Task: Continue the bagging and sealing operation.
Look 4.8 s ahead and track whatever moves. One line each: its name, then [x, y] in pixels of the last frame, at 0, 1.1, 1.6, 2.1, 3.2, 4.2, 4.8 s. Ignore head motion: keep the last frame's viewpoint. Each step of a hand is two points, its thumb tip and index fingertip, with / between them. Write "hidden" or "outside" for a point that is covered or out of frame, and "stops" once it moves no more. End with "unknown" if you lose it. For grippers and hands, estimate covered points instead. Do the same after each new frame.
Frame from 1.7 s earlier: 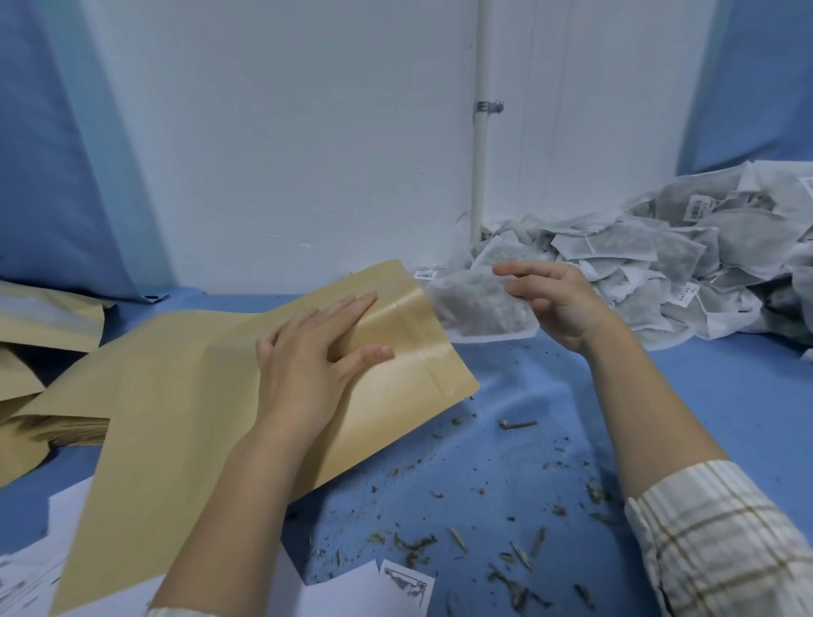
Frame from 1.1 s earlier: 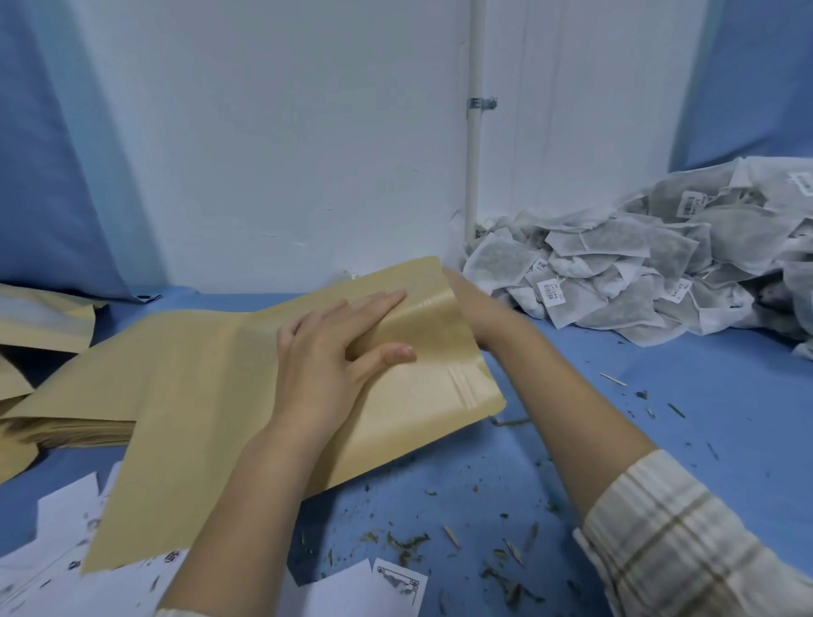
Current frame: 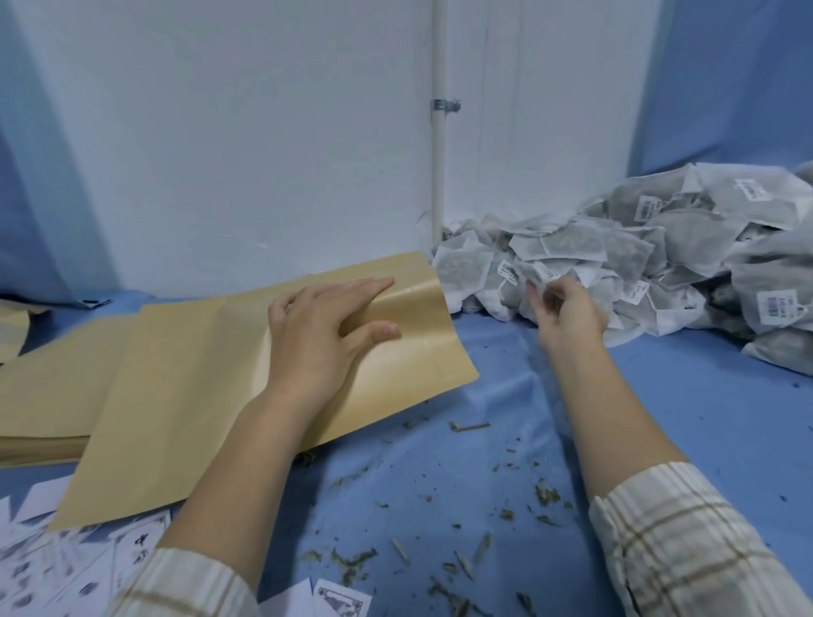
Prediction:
kraft paper pouch with window: [260, 382] [303, 347] outside hidden hidden hidden hidden
left hand: [401, 320]/[398, 277] [414, 307]/[419, 242] outside/[264, 356] unknown
right hand: [548, 284]/[560, 289] [457, 280]/[441, 278] [285, 458]/[265, 441] outside outside/[64, 590] outside outside

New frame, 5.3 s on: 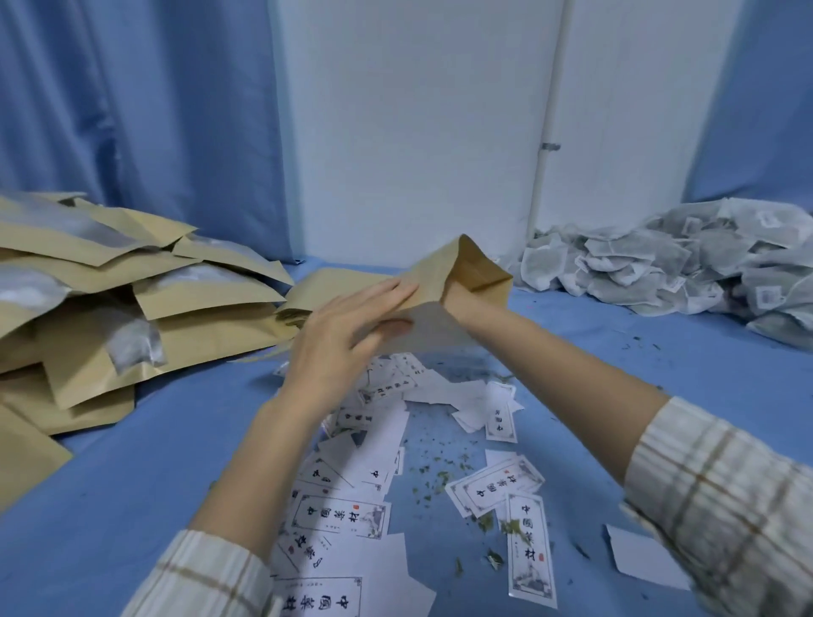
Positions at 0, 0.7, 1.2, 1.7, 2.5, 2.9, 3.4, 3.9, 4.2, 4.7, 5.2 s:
kraft paper pouch with window: [400, 312] [425, 270] [461, 309] [461, 297] [446, 293] [465, 284] [464, 293] [466, 303] [467, 282] [439, 263] [372, 250]
left hand: [397, 320]/[408, 271] [389, 98]/[400, 134] [414, 127]/[416, 138] [395, 134]/[400, 148] [356, 135]/[356, 172] [398, 128]/[385, 170] [400, 165]/[387, 163] [393, 157]/[389, 183] [443, 209]/[418, 204] [365, 195]/[375, 208] [243, 265]/[287, 262]
right hand: [418, 294]/[415, 302] [463, 77]/[473, 116] [468, 98]/[491, 107] [412, 152]/[433, 149] [449, 166]/[529, 136] [420, 162]/[440, 158] [451, 160]/[528, 153] [466, 157]/[532, 164] [424, 141]/[480, 149] [518, 250]/[499, 261] [426, 255]/[422, 247]

